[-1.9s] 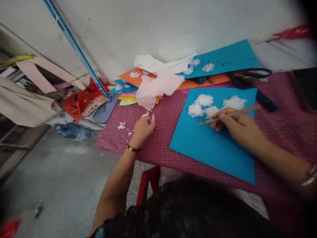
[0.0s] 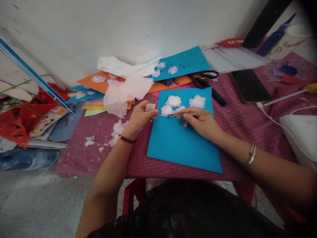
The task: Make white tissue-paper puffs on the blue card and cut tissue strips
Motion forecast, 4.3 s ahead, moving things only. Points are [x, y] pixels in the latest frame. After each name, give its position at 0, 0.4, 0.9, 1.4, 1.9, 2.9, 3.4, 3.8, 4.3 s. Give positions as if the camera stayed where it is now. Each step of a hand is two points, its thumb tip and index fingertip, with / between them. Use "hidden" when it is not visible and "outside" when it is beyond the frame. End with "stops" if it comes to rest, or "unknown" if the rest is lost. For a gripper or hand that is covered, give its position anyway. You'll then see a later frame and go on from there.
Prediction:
wooden stick tool: [189, 114] [189, 114] [190, 114] [195, 115] [175, 122] [195, 114] [189, 116] [189, 114] [191, 118]
small white tissue square: [151, 107] [159, 117] [168, 120] [169, 118] [168, 116] hidden hidden hidden hidden
small white tissue square: hidden hidden hidden hidden hidden [121, 119] [157, 114] [164, 119] [168, 115]
left hand: [158, 111]/[152, 110] [160, 118]/[158, 124] [166, 120]/[164, 123] [165, 118]/[164, 119] [162, 111]/[160, 117] [128, 122]/[129, 119] [157, 114]/[155, 116] [165, 118]/[163, 120] [165, 116]/[165, 118]
right hand: [182, 114]/[178, 115] [183, 113]/[178, 114] [182, 113]/[178, 114] [186, 114]/[183, 116] [179, 127]/[174, 127] [187, 113]/[184, 118] [183, 115]/[178, 116] [184, 113]/[180, 114] [183, 117]/[179, 119]

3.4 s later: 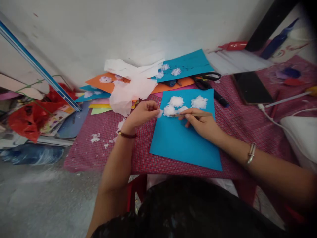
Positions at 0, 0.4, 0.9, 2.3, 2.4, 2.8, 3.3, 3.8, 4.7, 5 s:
wooden stick tool: [191, 115] [190, 114] [193, 117] [194, 122] [200, 116] [196, 114] stops
small white tissue square: [159, 113] [167, 118] [170, 114] hidden hidden hidden hidden hidden hidden hidden
small white tissue square: hidden hidden hidden hidden hidden hidden hidden [120, 128] [124, 119] [126, 118]
pentagon-shaped tissue scrap: hidden hidden hidden hidden hidden hidden hidden [128, 127] [135, 120] [140, 122]
left hand: [160, 113]/[158, 114] [167, 117]/[166, 118] [167, 115]/[167, 117] [166, 116]/[166, 113] [166, 116]/[166, 112] [121, 121]/[120, 124] [123, 132]/[128, 126] [122, 131]/[127, 128] [120, 115]/[124, 120] [124, 117]/[124, 121]
right hand: [184, 114]/[180, 115] [185, 112]/[182, 113] [185, 116]/[181, 118] [187, 122]/[181, 123] [190, 117]/[185, 120] [187, 114]/[184, 118] stops

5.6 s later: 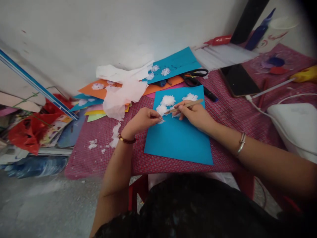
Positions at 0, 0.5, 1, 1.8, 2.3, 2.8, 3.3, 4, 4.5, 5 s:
wooden stick tool: [184, 106] [190, 105] [180, 118] [185, 111] [186, 107] [198, 95] [181, 85] [177, 95] [175, 94] [178, 86]
small white tissue square: [161, 120] [165, 116] [164, 113] hidden hidden hidden hidden hidden hidden hidden
left hand: [160, 121]/[161, 122] [162, 115]/[162, 117] [160, 111]/[159, 114] [157, 110]/[158, 109] [160, 111]/[159, 110] [141, 112]/[144, 111] [163, 114]/[166, 114] [161, 113]/[161, 107] [155, 107]/[161, 105] [160, 115]/[161, 115]
right hand: [177, 105]/[175, 108] [182, 105]/[180, 108] [175, 119]/[171, 120] [181, 111]/[177, 114] [180, 106]/[176, 111] [191, 92]/[187, 97] [174, 86]/[172, 94] [169, 98]/[168, 104] [167, 99]/[166, 106] [170, 90]/[169, 96]

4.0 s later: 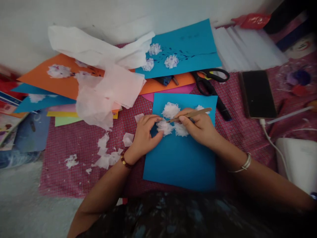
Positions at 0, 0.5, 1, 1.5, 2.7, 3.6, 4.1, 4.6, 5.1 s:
wooden stick tool: [190, 115] [187, 113] [196, 106] [182, 115] [181, 120] [259, 170] [259, 172] [261, 177] hidden
left hand: [163, 129]/[163, 120] [157, 123]/[163, 117] [162, 130]/[162, 130] [156, 123]/[162, 120] [160, 124]/[165, 122] [163, 174]/[166, 161] [161, 181]/[160, 173] [149, 184]/[154, 177] [143, 199]/[146, 191]
right hand: [179, 117]/[174, 122] [175, 118]/[172, 124] [183, 110]/[178, 114] [172, 120]/[168, 124] [173, 124]/[168, 126] [246, 165]/[234, 160] [250, 168]/[242, 165] [257, 172]/[247, 161] [220, 163]/[215, 150]

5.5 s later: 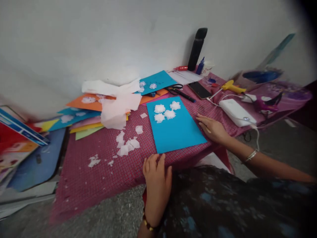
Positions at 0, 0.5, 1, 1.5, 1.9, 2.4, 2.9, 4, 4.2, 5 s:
wooden stick tool: hidden hidden [211, 115] [192, 108] [192, 107] [192, 107] [194, 109] [197, 105] [195, 104] [176, 77]
blue card with four white puffs: [172, 123] [172, 123] [174, 122] [176, 124] stops
left hand: [166, 164]/[164, 154] [187, 148]/[182, 138] [193, 143]/[190, 144] [202, 153]/[193, 141] [201, 141]/[199, 134] [196, 139]/[198, 134] [141, 118]/[143, 115] [118, 140]/[121, 139] [136, 147]/[138, 147] [179, 154]/[175, 145]
right hand: [199, 124]/[193, 120] [217, 143]/[207, 138] [209, 113]/[200, 117] [187, 110]/[185, 118] [184, 112]/[184, 118] [183, 114]/[185, 118] [185, 112]/[184, 117] [187, 108]/[185, 110] [187, 107]/[186, 108] [169, 85]/[166, 92]

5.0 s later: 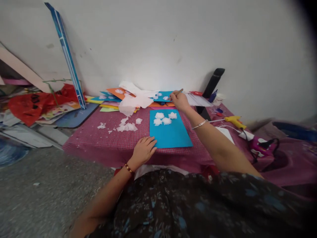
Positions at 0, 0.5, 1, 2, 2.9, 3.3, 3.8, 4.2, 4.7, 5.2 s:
wooden stick tool: [177, 93] [177, 112] [178, 113] [193, 135] [182, 118] [183, 128] [185, 123] stops
left hand: [156, 147]/[157, 142] [156, 147]/[157, 142] [157, 147]/[158, 142] [127, 139]/[129, 138] [145, 140]/[146, 140] [152, 148]/[152, 139] [154, 142]/[153, 143] [154, 146]/[162, 144] stops
right hand: [170, 96]/[168, 101] [171, 116]/[172, 115] [173, 115]/[174, 113] [188, 133]/[186, 133] [179, 117]/[176, 119] [180, 125]/[177, 126] [182, 121]/[178, 123] [179, 119]/[175, 119] stops

